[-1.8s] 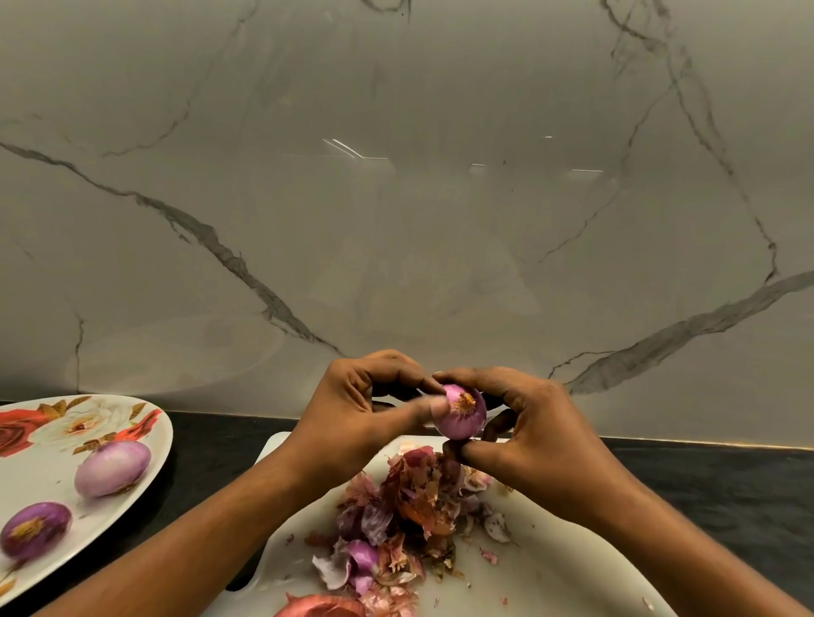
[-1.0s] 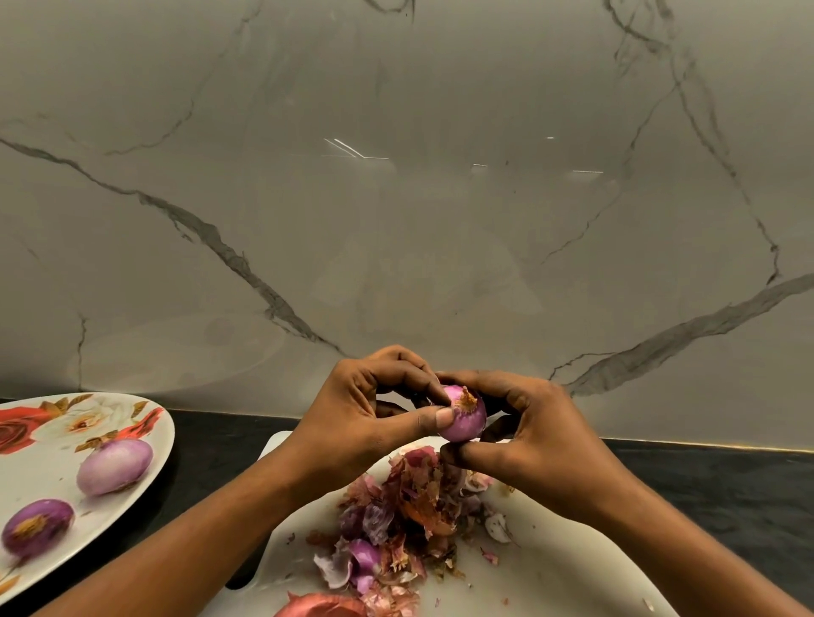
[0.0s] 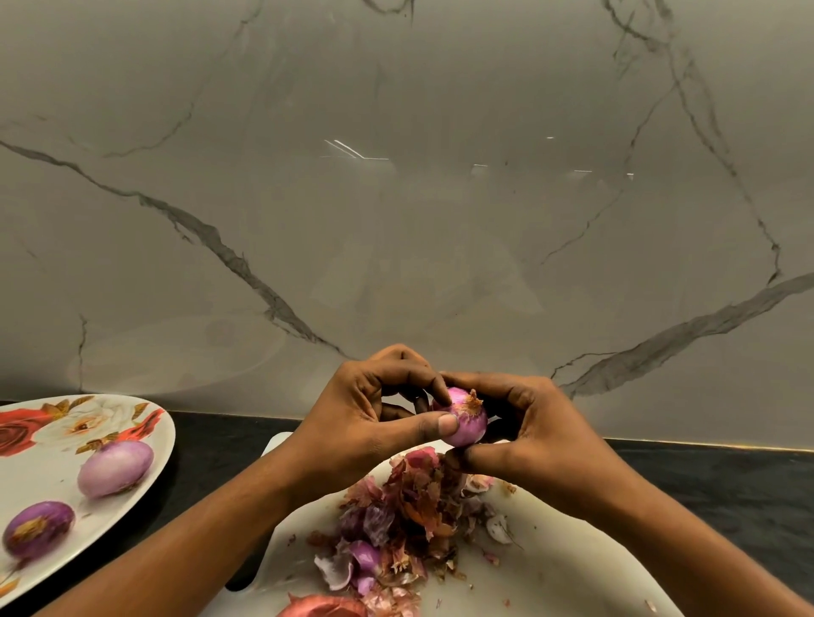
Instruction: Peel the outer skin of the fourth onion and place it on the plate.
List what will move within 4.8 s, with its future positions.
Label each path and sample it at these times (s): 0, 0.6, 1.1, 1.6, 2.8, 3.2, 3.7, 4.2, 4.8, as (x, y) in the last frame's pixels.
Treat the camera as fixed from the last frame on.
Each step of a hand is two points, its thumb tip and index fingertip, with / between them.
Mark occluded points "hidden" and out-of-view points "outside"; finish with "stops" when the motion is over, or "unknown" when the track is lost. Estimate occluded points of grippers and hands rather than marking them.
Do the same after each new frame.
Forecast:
small purple onion: (460, 417) (459, 419) (459, 428) (453, 431) (466, 405) (466, 409) (471, 404) stops
left hand: (446, 421)/(445, 399) (442, 413)/(448, 396) (449, 420)/(450, 407) (442, 413)/(449, 415) (440, 401)/(440, 387) (436, 398)/(441, 394) (434, 397)/(441, 401) (432, 389)/(433, 384) (444, 397)/(444, 388)
right hand: (459, 457)/(439, 381) (450, 451)/(434, 394) (446, 455)/(433, 411) (446, 460)/(430, 416) (439, 447)/(446, 384) (440, 451)/(446, 389) (452, 444)/(455, 386) (441, 445)/(448, 370) (444, 447)/(447, 373)

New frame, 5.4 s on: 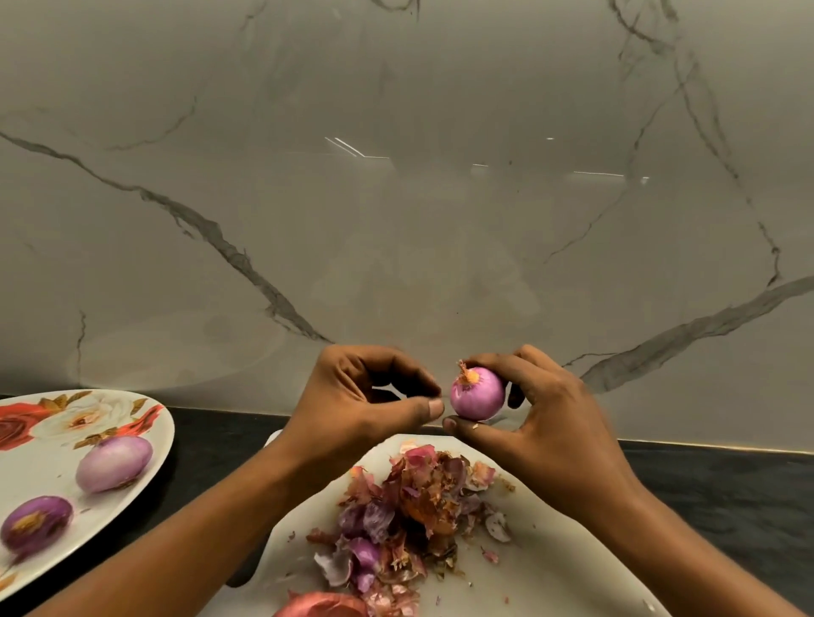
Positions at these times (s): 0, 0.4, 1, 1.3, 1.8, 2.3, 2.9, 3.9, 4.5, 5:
small purple onion: (477, 393) (476, 401) (473, 404) (473, 410) (468, 414) (480, 401) (467, 414) (454, 393) (458, 388) (479, 374)
left hand: (435, 407)/(433, 390) (445, 406)/(450, 384) (449, 410)/(449, 398) (452, 419)/(450, 412) (440, 422)/(442, 428) (439, 412)/(439, 408) (444, 408)/(446, 418) (429, 381)/(438, 383) (427, 373)/(434, 379) (417, 371)/(413, 375)
right hand: (449, 433)/(462, 368) (446, 438)/(461, 376) (452, 445)/(467, 380) (457, 445)/(468, 383) (466, 450)/(473, 397) (474, 440)/(483, 389) (457, 447)/(466, 395) (450, 427)/(445, 367) (461, 411)/(450, 363) (485, 395)/(472, 347)

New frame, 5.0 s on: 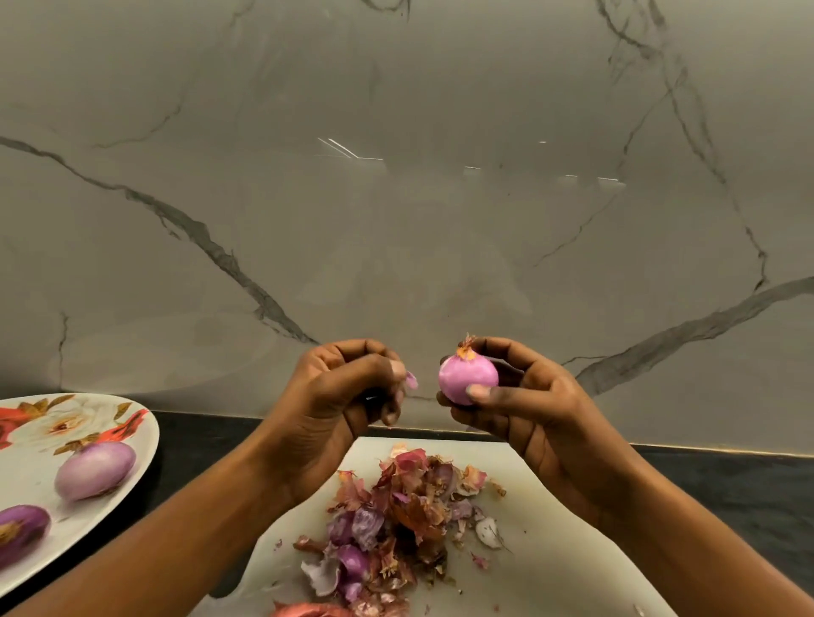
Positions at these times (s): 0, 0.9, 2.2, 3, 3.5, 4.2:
small purple onion: (468, 378) (455, 397) (461, 395) (458, 405) stops
left hand: (405, 375)/(401, 380) (422, 393)/(424, 395) (433, 412)/(432, 404) (433, 410)/(432, 396) (433, 411)/(432, 393) (430, 406)/(437, 388)
right hand: (473, 399)/(462, 350) (437, 440)/(443, 370) (441, 433)/(454, 372) (436, 437)/(439, 377) (441, 438)/(437, 374) (434, 439)/(434, 371)

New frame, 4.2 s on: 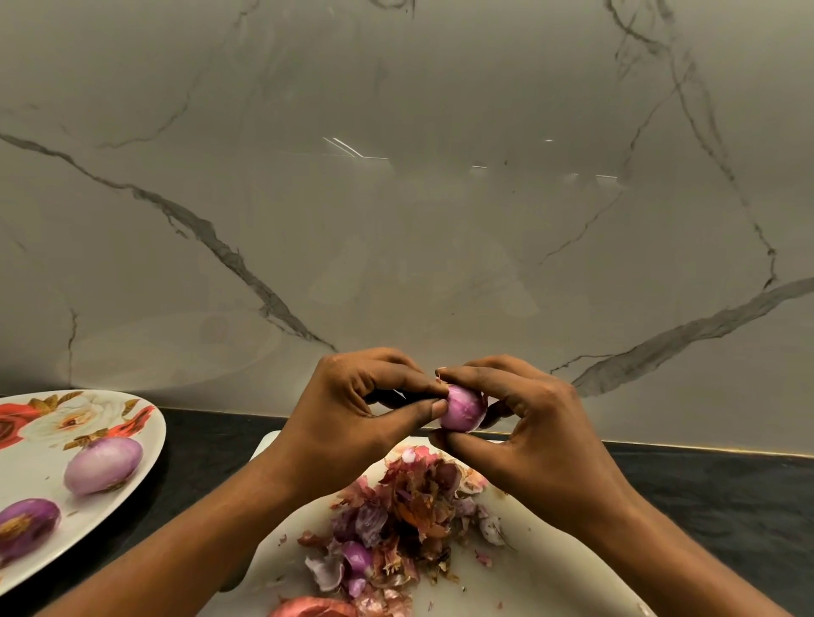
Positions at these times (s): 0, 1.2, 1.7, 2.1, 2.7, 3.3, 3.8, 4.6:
small purple onion: (462, 406) (461, 409) (459, 410) (459, 412) (458, 393) (458, 402) (455, 399) (461, 382)
left hand: (434, 404)/(442, 385) (437, 403)/(438, 391) (435, 403)/(430, 398) (434, 410)/(434, 409) (434, 396)/(430, 395) (433, 400)/(435, 390) (421, 395)/(428, 397) (420, 357)/(427, 374)
right hand: (439, 437)/(439, 369) (430, 442)/(436, 386) (441, 461)/(438, 392) (437, 465)/(439, 391) (445, 432)/(449, 359) (441, 445)/(443, 367) (445, 423)/(445, 372) (472, 372)/(453, 353)

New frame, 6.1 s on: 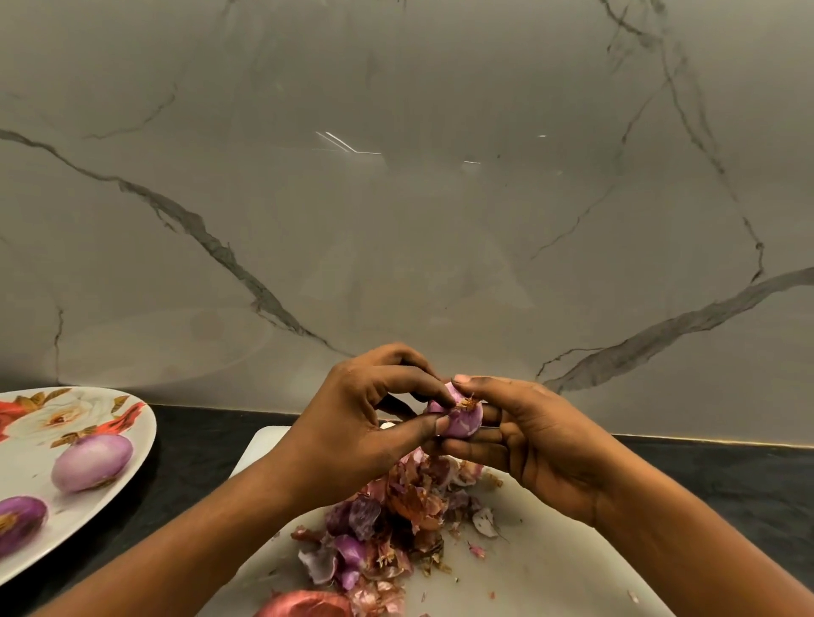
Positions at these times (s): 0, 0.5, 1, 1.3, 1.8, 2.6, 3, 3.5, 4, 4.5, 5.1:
small purple onion: (458, 412) (454, 427) (458, 413) (459, 411) (456, 411) (470, 383) (459, 403) (459, 418) (464, 407) (467, 391) (463, 390)
left hand: (439, 420)/(452, 394) (443, 430)/(451, 416) (440, 411)/(444, 408) (444, 419)/(457, 388) (437, 406)/(445, 395) (430, 402)/(437, 392) (433, 402)/(444, 375) (433, 411)/(442, 401) (434, 402)/(437, 412) (436, 406)/(427, 387) (428, 407)/(434, 396)
right hand: (456, 387)/(432, 394) (449, 398)/(428, 408) (454, 385)/(434, 402) (459, 379)/(436, 399) (452, 379)/(427, 395) (479, 371)/(447, 372) (463, 385)/(435, 394) (450, 397)/(430, 410) (465, 389)/(439, 408) (476, 375)/(440, 386) (476, 372)/(446, 388)

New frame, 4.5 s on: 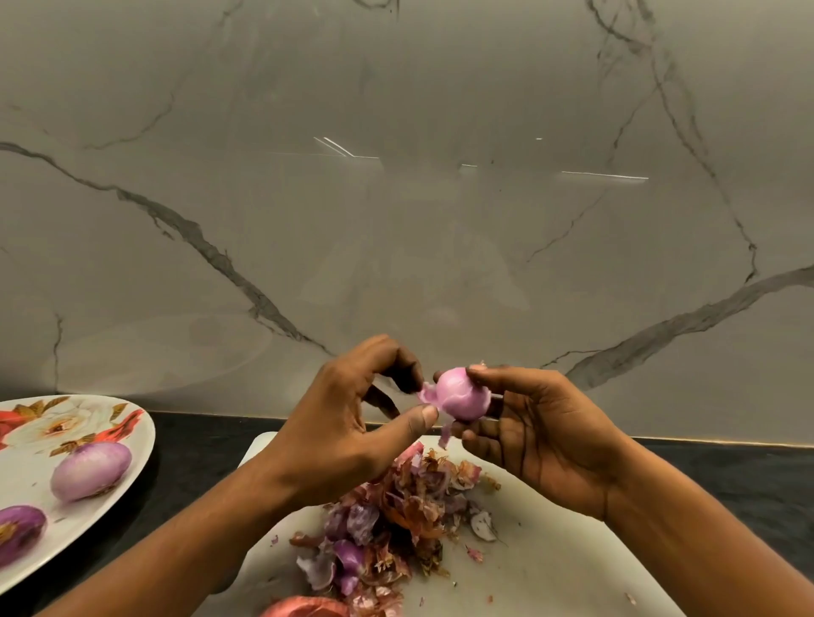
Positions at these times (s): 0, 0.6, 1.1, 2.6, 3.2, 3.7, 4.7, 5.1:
small purple onion: (463, 394) (459, 394) (456, 402) (478, 379) (451, 401) (448, 412) (488, 376) (456, 402)
pale purple onion skin piece: (431, 397) (420, 402) (436, 513) stops
left hand: (432, 410)/(423, 392) (425, 411)/(430, 400) (444, 427)/(430, 405) (429, 425)/(414, 415) (442, 436)/(440, 380) (439, 438)/(435, 400) (420, 398)/(405, 390) (445, 434)/(438, 383)
right hand: (471, 379)/(436, 390) (472, 376)/(442, 391) (467, 386)/(440, 400) (481, 353)/(459, 375) (460, 378)/(438, 393) (451, 389)/(429, 406) (492, 352)/(460, 390) (462, 382)/(440, 395)

